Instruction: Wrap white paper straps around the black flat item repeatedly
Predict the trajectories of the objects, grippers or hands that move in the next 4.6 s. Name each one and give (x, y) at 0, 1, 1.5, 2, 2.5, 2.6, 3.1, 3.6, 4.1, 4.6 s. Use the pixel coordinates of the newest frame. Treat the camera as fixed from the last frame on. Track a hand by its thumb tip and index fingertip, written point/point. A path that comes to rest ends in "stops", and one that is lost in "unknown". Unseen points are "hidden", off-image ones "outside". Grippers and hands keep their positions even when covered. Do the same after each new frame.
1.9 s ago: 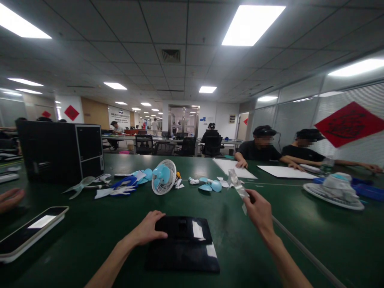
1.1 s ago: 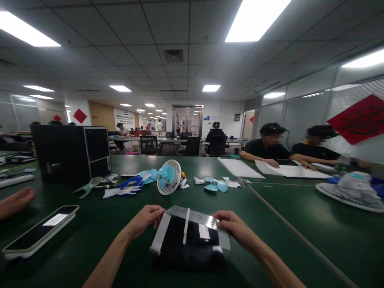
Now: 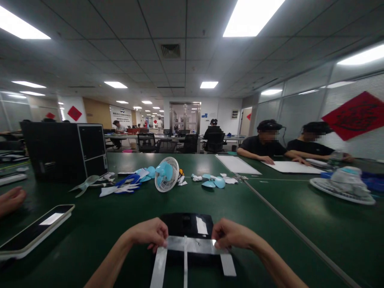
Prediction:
left hand: (166, 247)/(166, 245) (165, 250)/(167, 241) (167, 243)/(168, 239) (166, 243)/(168, 238) (166, 243)/(175, 244) (169, 245)/(175, 244) (170, 249)/(176, 245) (171, 248)/(181, 246) (172, 245)/(182, 230) (171, 237)/(172, 230)
right hand: (220, 248)/(216, 246) (216, 248)/(211, 244) (214, 241)/(210, 241) (214, 239)/(209, 240) (213, 239)/(208, 241) (209, 240)/(205, 245) (205, 244)/(199, 247) (200, 244)/(193, 248) (200, 246)/(193, 251) (198, 238)/(194, 237)

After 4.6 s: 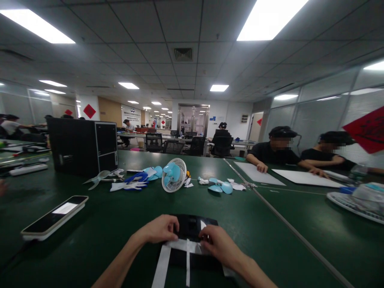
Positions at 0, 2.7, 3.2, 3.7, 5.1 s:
black flat monitor base: (191, 240) (323, 281) (323, 281) (323, 281) hidden
clear strip with white paper straps: (189, 246) hidden hidden (286, 214) (250, 212)
left hand: (176, 237)/(178, 231) (154, 217)/(155, 211) stops

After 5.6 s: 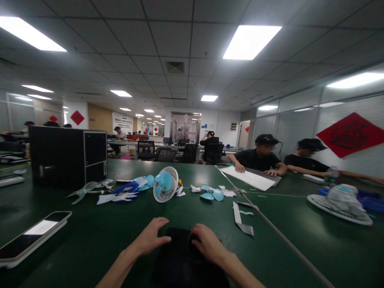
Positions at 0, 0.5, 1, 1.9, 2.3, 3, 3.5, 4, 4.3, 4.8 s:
clear strip with white paper straps: (239, 218) (238, 214) (244, 213) (192, 226) (187, 233) (186, 260) (186, 259) (187, 259) (186, 259) (184, 258)
left hand: (170, 239)/(170, 221) (173, 254)/(173, 227) (172, 250)/(171, 225) (164, 212)/(170, 221) (169, 227)/(168, 235) (165, 258)/(160, 261) (163, 259)/(160, 259) (168, 259)/(185, 265) stops
right hand: (194, 242)/(189, 239) (236, 224)/(239, 221) (248, 223)/(246, 225) (219, 236)/(218, 237) (214, 241)/(213, 243) (215, 260)/(212, 260) (216, 263)/(213, 260) (216, 262)/(211, 262) (206, 260)/(198, 262) (194, 268)/(181, 266)

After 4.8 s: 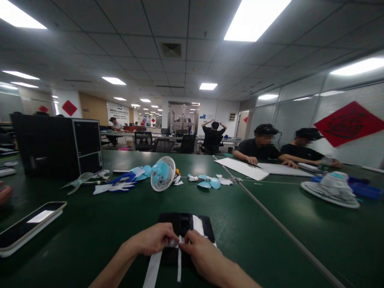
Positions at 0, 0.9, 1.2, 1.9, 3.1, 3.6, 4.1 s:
black flat monitor base: (184, 237) (184, 237) (184, 237) (184, 237) (184, 237) (184, 246) (245, 237)
left hand: (167, 244)/(180, 248) (165, 245)/(179, 245) (166, 245)/(181, 245) (167, 244)/(181, 245) (145, 214)/(145, 215) (140, 213)/(138, 215) (140, 214)/(140, 214)
right hand: (191, 251)/(178, 249) (188, 247)/(176, 239) (189, 251)/(178, 244) (186, 275)/(176, 269) (206, 231)/(200, 226) (185, 223)/(183, 218) (249, 222)/(248, 223)

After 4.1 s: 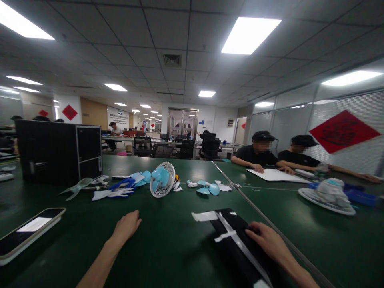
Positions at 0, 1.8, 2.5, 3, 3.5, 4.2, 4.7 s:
black flat monitor base: (243, 244) (272, 261) (272, 261) (270, 255) (236, 254) (182, 253) (181, 251)
clear strip with white paper straps: (234, 235) (263, 229) (234, 207) (237, 211) (237, 211) (237, 211) (234, 208)
left hand: (139, 220)/(139, 220) (139, 220)/(139, 221) (139, 220)/(139, 220) (140, 221)/(139, 219) (141, 221)/(140, 221) (170, 250)/(172, 223) (167, 245)/(168, 220)
right hand: (247, 229)/(247, 230) (292, 253)/(283, 249) (242, 218)/(242, 218) (289, 252)/(290, 255) unknown

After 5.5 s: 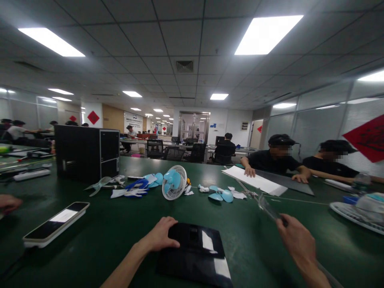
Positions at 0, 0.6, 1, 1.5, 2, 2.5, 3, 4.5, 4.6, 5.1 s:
clear strip with white paper straps: (264, 205) (202, 221) (197, 231) (193, 255) stops
left hand: (179, 247)/(179, 223) (171, 207)/(179, 215) (178, 222)/(179, 227) (171, 253)/(170, 251) (169, 255)/(169, 252) (171, 256)/(177, 252) (179, 258)/(191, 259) (171, 255)/(173, 254) (170, 254)/(173, 254) (168, 255)/(169, 252)
right hand: (278, 218)/(277, 217) (230, 235)/(228, 238) (225, 243)/(223, 246) (223, 263)/(221, 262) (221, 261)/(218, 260) (222, 263)/(218, 258) (206, 265)/(195, 261) (223, 268)/(214, 271) (226, 269)/(218, 271) (225, 268)/(219, 269)

